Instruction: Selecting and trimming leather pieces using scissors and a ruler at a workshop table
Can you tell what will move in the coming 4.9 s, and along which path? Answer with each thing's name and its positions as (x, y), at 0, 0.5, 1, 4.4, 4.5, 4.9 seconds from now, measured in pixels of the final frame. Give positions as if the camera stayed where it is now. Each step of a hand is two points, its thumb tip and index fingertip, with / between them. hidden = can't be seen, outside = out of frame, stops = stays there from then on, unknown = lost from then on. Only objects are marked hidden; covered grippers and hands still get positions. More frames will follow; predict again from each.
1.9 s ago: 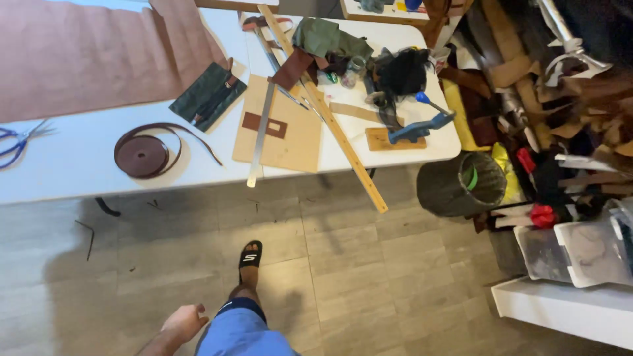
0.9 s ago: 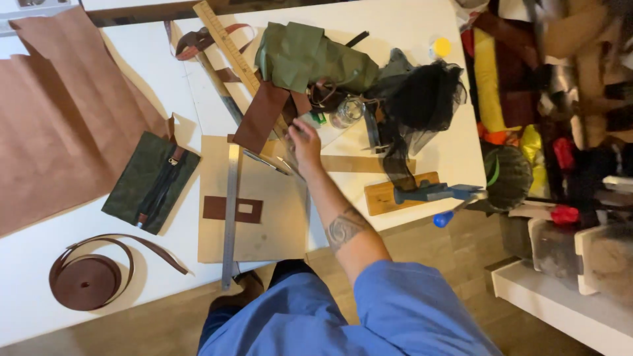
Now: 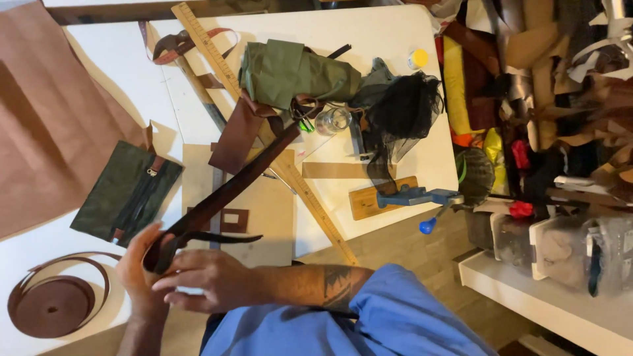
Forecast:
olive green fabric piece: (297, 75) (297, 75) (297, 75) (323, 55) (329, 62) (314, 69)
brown leather strip with black zipper edge: (220, 198) (121, 233) (95, 197) stops
left hand: (169, 237)/(157, 226) (64, 284)/(32, 271) (131, 307)/(109, 292) unknown
right hand: (166, 300)/(154, 288) (277, 126)/(286, 122) (279, 104)/(285, 105) (324, 62)/(330, 36) (291, 64)/(290, 43) (271, 90)/(267, 88)

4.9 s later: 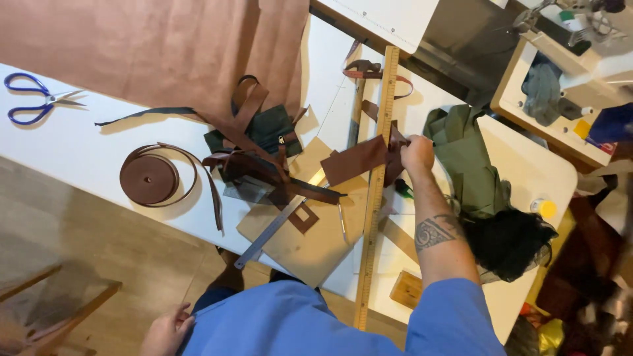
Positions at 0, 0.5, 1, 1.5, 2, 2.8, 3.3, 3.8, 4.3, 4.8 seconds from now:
irregular brown leather scrap: (396, 148) (476, 115) (395, 214) (152, 269) (93, 300) (99, 315) outside outside outside outside
left hand: (194, 319)/(191, 304) (179, 304)/(177, 293) (178, 303)/(178, 292) (161, 280)/(149, 289) (107, 303)/(119, 302) (111, 341)/(131, 338) outside outside outside outside
right hand: (407, 147)/(405, 143) (504, 131)/(506, 125) (418, 197)/(425, 185) (167, 268)/(160, 259) (114, 305)/(107, 275) (135, 327)/(125, 306) outside outside outside outside

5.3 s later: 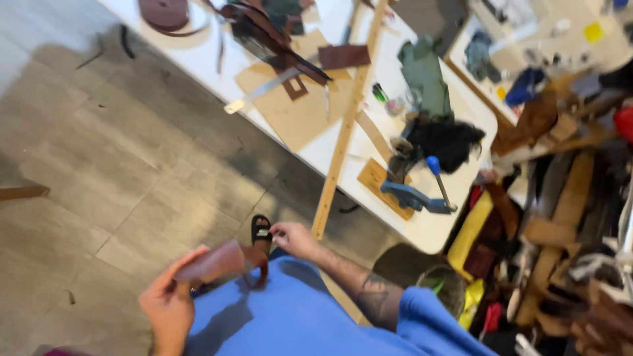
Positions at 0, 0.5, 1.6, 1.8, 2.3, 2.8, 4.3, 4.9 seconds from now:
irregular brown leather scrap: (220, 263) (183, 185) (205, 95) (197, 82) (222, 40) (180, 68) (118, 107) (154, 97)
coiled dark leather and zipper strip: (252, 30) (252, 30) (252, 30) (252, 30) (252, 30) (252, 30) (260, 20) (337, 19)
left hand: (187, 269)/(198, 255) (175, 198)/(172, 187) (195, 101)/(198, 85) (186, 81)/(189, 73) (194, 26)/(191, 16) (168, 60)/(165, 49) (100, 106)/(88, 91) (136, 95)/(135, 87)
right hand: (276, 239)/(271, 233) (253, 204)/(251, 198) (222, 98)/(223, 107) (250, 117)/(248, 121) (257, 111)/(254, 115) (264, 137)/(264, 140) (291, 22)/(284, 14) (318, 23)/(331, 6)

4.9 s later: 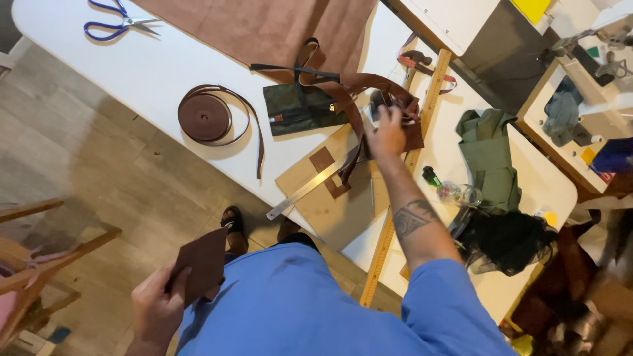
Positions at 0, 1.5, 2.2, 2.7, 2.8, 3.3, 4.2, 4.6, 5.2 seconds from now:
irregular brown leather scrap: (201, 265) (72, 199) (59, 215) (149, 207) (163, 201) (213, 205) (223, 207) (195, 209) (89, 199)
green and brown leather zip pouch: (302, 107) (228, 84) (199, 55) (193, 42) stops
left hand: (184, 270)/(183, 260) (53, 202)/(58, 188) (38, 217)/(37, 204) (135, 204)/(147, 191) (152, 202)/(162, 190) (201, 211)/(204, 204) (209, 215)/(213, 209) (181, 219)/(189, 210) (81, 211)/(85, 219)
right hand: (366, 127)/(382, 105) (263, 60)/(260, 62) (248, 74)/(243, 74) (177, 208)/(176, 217) (186, 203)/(186, 211) (286, 226)/(282, 228) (316, 242)/(312, 242) (300, 217)/(297, 220) (148, 166)/(154, 166)

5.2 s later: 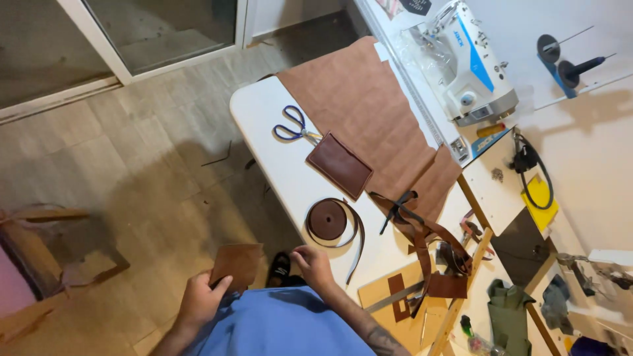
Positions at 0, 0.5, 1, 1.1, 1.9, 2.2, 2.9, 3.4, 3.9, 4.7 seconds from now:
blue-handled scissors: (297, 128) (297, 128) (273, 124) (264, 113) (92, 121) outside (42, 168) (209, 114) (225, 120) (283, 281)
irregular brown leather scrap: (237, 267) (187, 243) (178, 206) (171, 194) (95, 169) (42, 153) (103, 164) (13, 132) outside (207, 213)
left hand: (230, 277)/(224, 284) (183, 252)/(180, 262) (177, 216)/(171, 226) (169, 203)/(166, 211) (73, 125)/(77, 122) (34, 157)/(45, 182) (89, 148)/(91, 157) outside outside (224, 201)/(259, 209)
right hand: (292, 254)/(293, 254) (286, 143)/(292, 122) (275, 134)/(263, 109) (261, 121)/(254, 99) (97, 108)/(95, 129) (110, 134)/(107, 132) (121, 170)/(97, 132) (218, 105)/(206, 121) (235, 116)/(223, 118) (274, 281)/(278, 269)

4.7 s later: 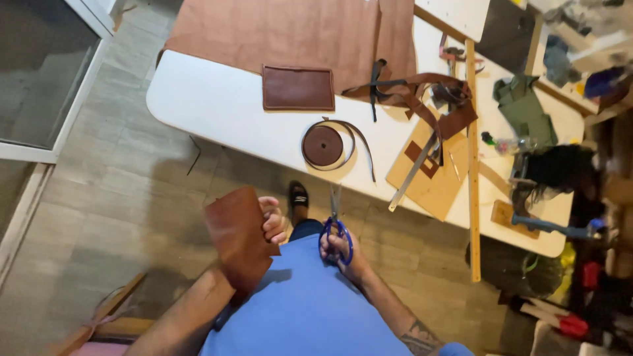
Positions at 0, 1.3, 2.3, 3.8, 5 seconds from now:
blue-handled scissors: (335, 229) (459, 179) (497, 163) (523, 182) (523, 178)
irregular brown leather scrap: (240, 237) (425, 133) (456, 163) (480, 145) (452, 157)
left hand: (244, 217)/(276, 201) (454, 116)/(453, 111) (445, 148)/(455, 144) (465, 133)/(459, 102) (448, 146)/(443, 104)
right hand: (329, 235)/(324, 223) (437, 182)/(444, 165) (482, 172)/(488, 159) (500, 171)/(511, 165) (517, 162)/(519, 163)

